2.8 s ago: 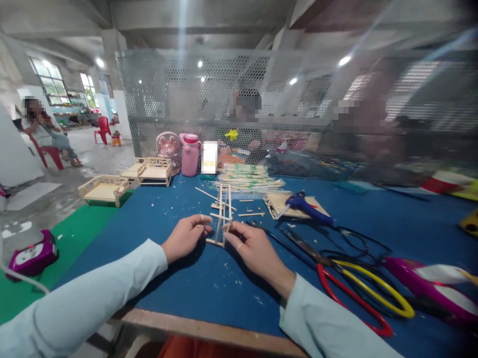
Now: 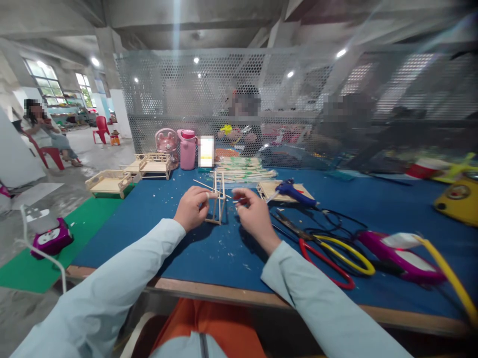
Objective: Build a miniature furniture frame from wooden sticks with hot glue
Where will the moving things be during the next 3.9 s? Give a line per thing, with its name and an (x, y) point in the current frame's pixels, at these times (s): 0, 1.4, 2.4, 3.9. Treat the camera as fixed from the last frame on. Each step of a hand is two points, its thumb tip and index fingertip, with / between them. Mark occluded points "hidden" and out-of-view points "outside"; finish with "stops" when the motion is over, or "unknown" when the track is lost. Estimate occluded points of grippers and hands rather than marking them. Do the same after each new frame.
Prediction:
left hand: (205, 201)/(218, 199) (212, 196)/(207, 186) (208, 210)/(208, 205) (207, 206)/(203, 208)
right hand: (239, 206)/(228, 194) (219, 201)/(215, 201) (218, 200)/(213, 201) (219, 201)/(210, 197)

